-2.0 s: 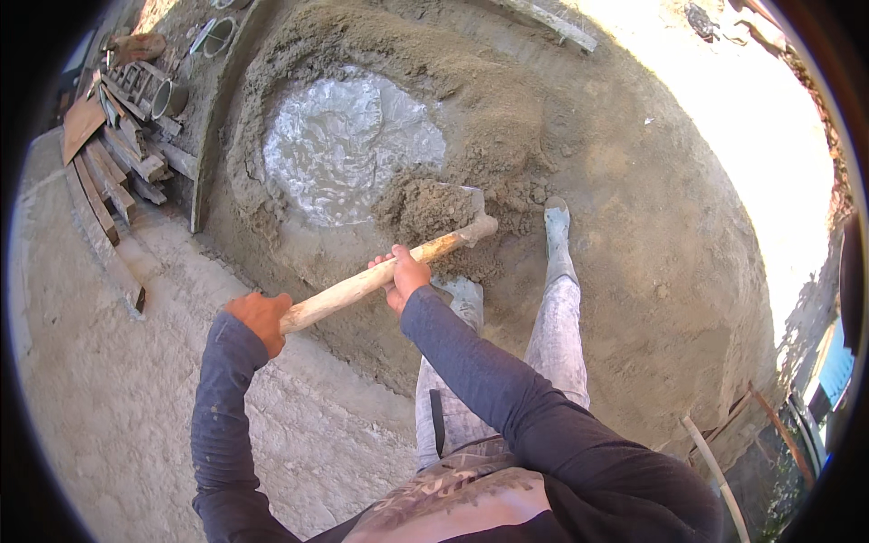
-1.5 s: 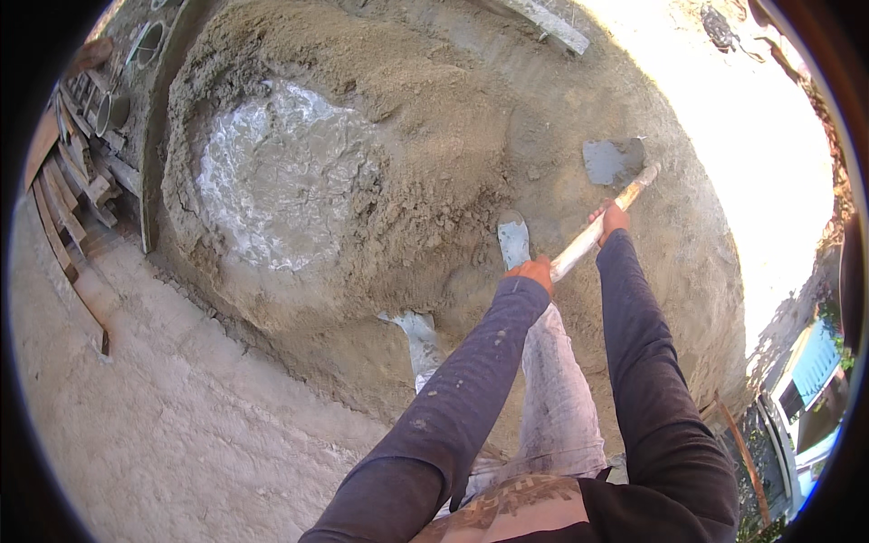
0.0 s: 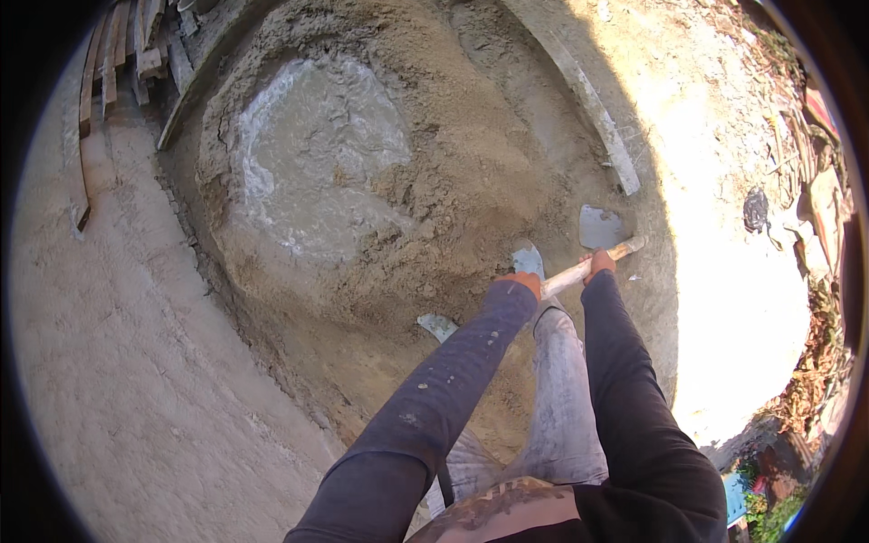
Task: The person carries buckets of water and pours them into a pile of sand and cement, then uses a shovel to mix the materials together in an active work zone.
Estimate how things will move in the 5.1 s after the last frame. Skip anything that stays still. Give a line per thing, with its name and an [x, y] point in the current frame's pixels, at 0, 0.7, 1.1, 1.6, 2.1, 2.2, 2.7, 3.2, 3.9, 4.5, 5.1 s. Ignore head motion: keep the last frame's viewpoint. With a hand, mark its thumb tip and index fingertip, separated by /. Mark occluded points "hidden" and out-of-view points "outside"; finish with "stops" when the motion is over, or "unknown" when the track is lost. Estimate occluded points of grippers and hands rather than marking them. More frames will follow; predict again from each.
wooden-handled hoe (shovel) with metal blade: [607, 257] [450, 253] [549, 212] [374, 217] [424, 74] [389, 38] outside [255, 13] outside outside outside
left hand: [525, 292]/[523, 290] [286, 407]/[285, 386] [526, 311]/[520, 307] [327, 404]/[324, 380] [498, 395]/[477, 367] [522, 311]/[501, 299] outside outside outside outside outside
right hand: [593, 250]/[589, 250] [407, 266]/[410, 274] [541, 223]/[540, 224] [366, 240]/[368, 244] [638, 143]/[642, 152] [718, 161]/[723, 173] outside unknown

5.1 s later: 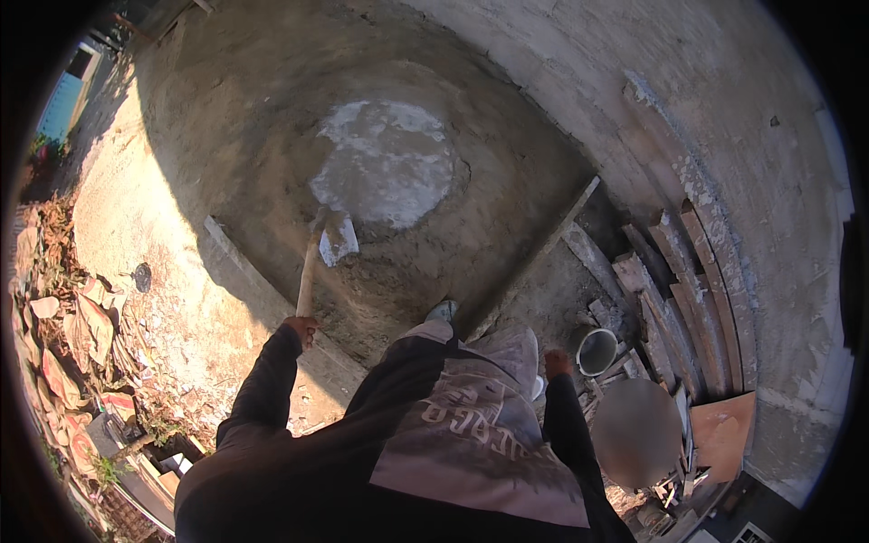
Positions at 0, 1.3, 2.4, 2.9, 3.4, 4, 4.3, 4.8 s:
wooden-handled hoe (shovel) with metal blade: [310, 262] [421, 305] [448, 302] [344, 366] [383, 368] [286, 311] [251, 287] [313, 334]
left hand: [317, 323]/[313, 325] [515, 385]/[506, 391] [537, 398]/[525, 398] [472, 387]/[472, 394] [474, 449]/[468, 448] [365, 362]/[362, 362] [297, 321]/[299, 322] [364, 363]/[367, 367]
right hand: [546, 352]/[549, 354] [568, 276]/[567, 272] [451, 330]/[461, 331] [381, 390]/[379, 373] [397, 395]/[403, 389] [295, 329]/[303, 320] [258, 293]/[263, 285] [323, 343]/[329, 339]

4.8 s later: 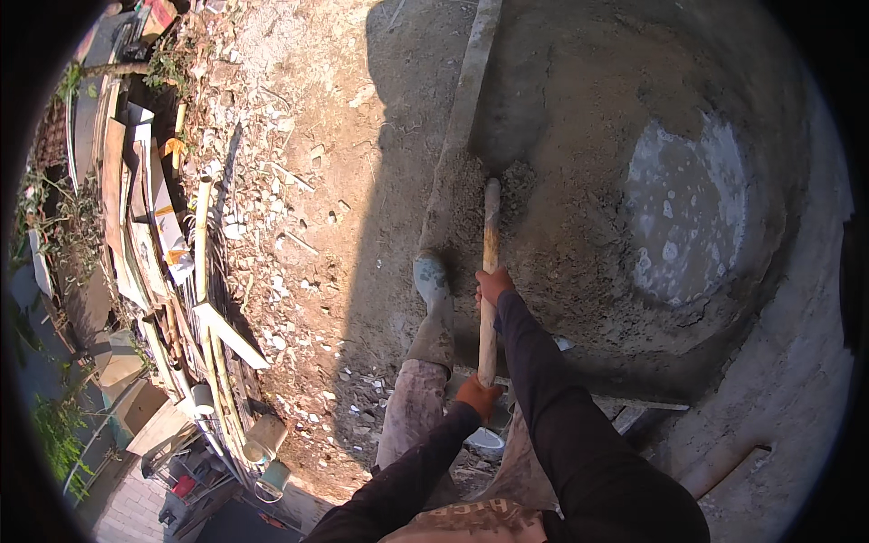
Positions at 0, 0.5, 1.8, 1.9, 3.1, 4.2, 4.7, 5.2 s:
wooden-handled hoe (shovel) with metal blade: [490, 251] [643, 306] [519, 138] [514, 127] [647, 326] [467, 297] [614, 341] [505, 220]
left hand: [506, 383]/[496, 379] [622, 501]/[613, 475] [505, 302]/[501, 285] [500, 279]/[496, 262] [625, 494]/[618, 473] [466, 425]/[459, 414] [638, 506]/[636, 471] [491, 358]/[484, 349]
right hand: [482, 268]/[489, 268] [631, 359]/[630, 354] [502, 172]/[517, 171] [500, 151]/[517, 150] [633, 369]/[638, 365] [457, 320]/[468, 316] [613, 398]/[615, 387] [490, 235]/[503, 227]

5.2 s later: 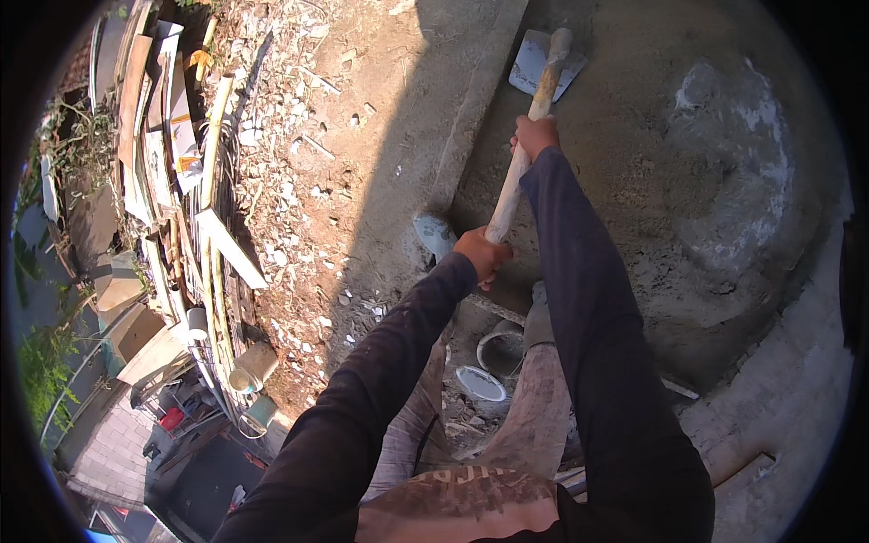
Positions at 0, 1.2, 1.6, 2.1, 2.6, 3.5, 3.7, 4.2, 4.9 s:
wooden-handled hoe (shovel) with metal blade: [540, 103] [681, 312] [544, 125] [479, 210] [524, 248] [727, 348] [731, 379] [617, 421] [497, 287]
left hand: [513, 256]/[504, 249] [651, 511]/[660, 485] [539, 314]/[533, 304] [445, 345]/[435, 338] [575, 372]/[568, 362] [571, 406]/[561, 389] [547, 358]/[531, 337] [646, 368]/[648, 345] [475, 202]/[499, 183]
right hand: [521, 123]/[536, 123] [675, 389]/[682, 362] [531, 168]/[550, 163] [460, 234]/[476, 230] [518, 272]/[530, 261] [687, 431]/[706, 404] [681, 445]/[686, 429] [594, 413]/[588, 414] [493, 246]/[490, 237]

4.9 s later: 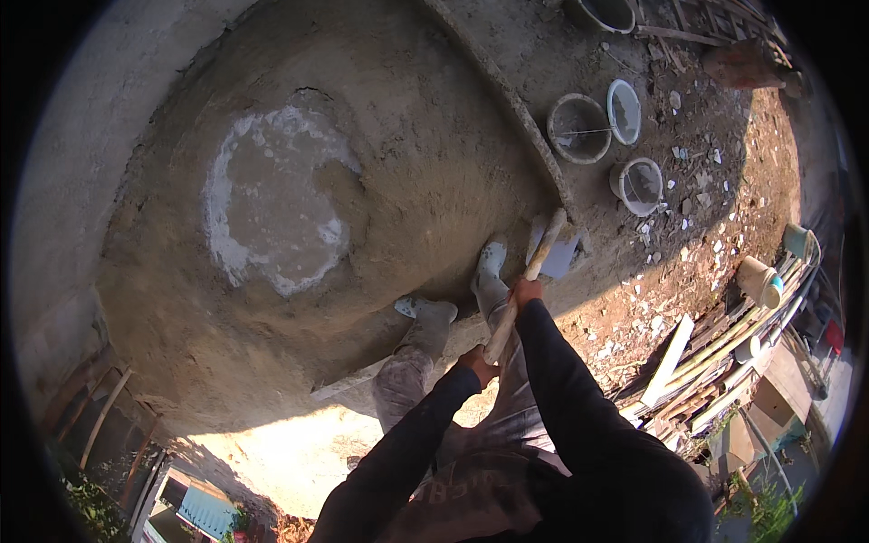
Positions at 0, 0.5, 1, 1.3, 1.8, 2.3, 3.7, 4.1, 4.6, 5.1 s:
wooden-handled hoe (shovel) with metal blade: [536, 262] [499, 229] [401, 235] [366, 268] [526, 277] [476, 248] [442, 284] [381, 335] [474, 286] [505, 202]
left hand: [499, 369]/[483, 352] [436, 292]/[432, 282] [344, 336]/[338, 316] [283, 437]/[271, 419] [431, 310]/[435, 298] [388, 307]/[391, 294] [358, 337]/[361, 323] [276, 386]/[282, 371] [353, 369]/[358, 351] [410, 225]/[415, 214]
right hand: [518, 279]/[515, 285] [487, 232]/[492, 236] [391, 242]/[392, 247] [317, 316]/[324, 315] [511, 273]/[507, 275] [461, 244]/[460, 244] [431, 279]/[429, 280] [378, 322]/[372, 325] [450, 288]/[445, 297] [491, 201]/[487, 204]

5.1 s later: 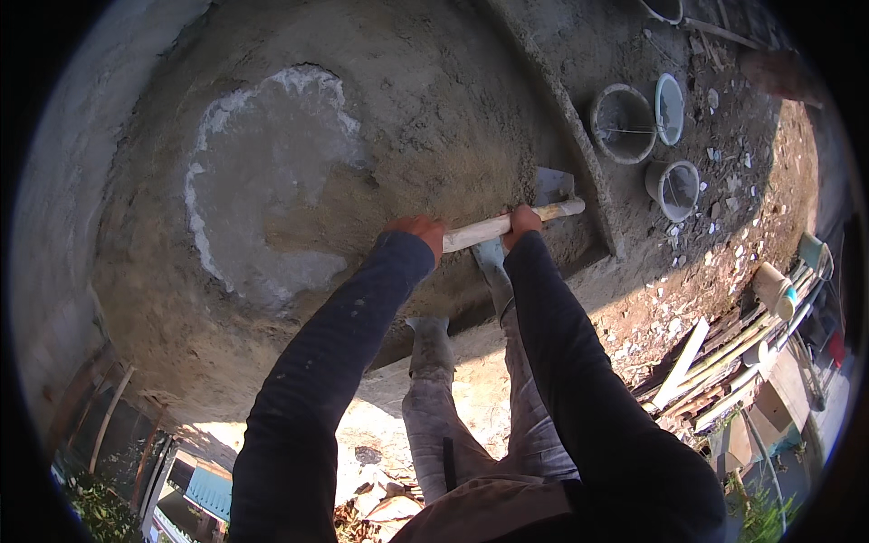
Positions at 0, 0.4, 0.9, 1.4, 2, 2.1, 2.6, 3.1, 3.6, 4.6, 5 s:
wooden-handled hoe (shovel) with metal blade: [540, 214] [463, 233] [513, 267] [468, 218] [370, 254] [440, 239] [489, 139] [352, 254] [263, 321] [443, 338] [408, 324]
left hand: [432, 248]/[436, 232] [273, 361]/[280, 335] [420, 420]/[410, 393] [418, 319]/[407, 303] [287, 484]/[267, 449] [375, 465]/[353, 434] [510, 265]/[494, 263] [422, 471]/[397, 444] [466, 394]/[479, 331] [460, 309]/[473, 307] [392, 282]/[404, 275]
right hand: [519, 207]/[514, 208] [430, 226]/[418, 240] [480, 273]/[479, 277] [459, 221]/[459, 223] [323, 295]/[327, 303] [398, 273]/[405, 279] [477, 152]/[478, 157] [356, 278]/[368, 290] [307, 330]/[312, 317] [506, 330]/[494, 317] [407, 287]/[407, 277]

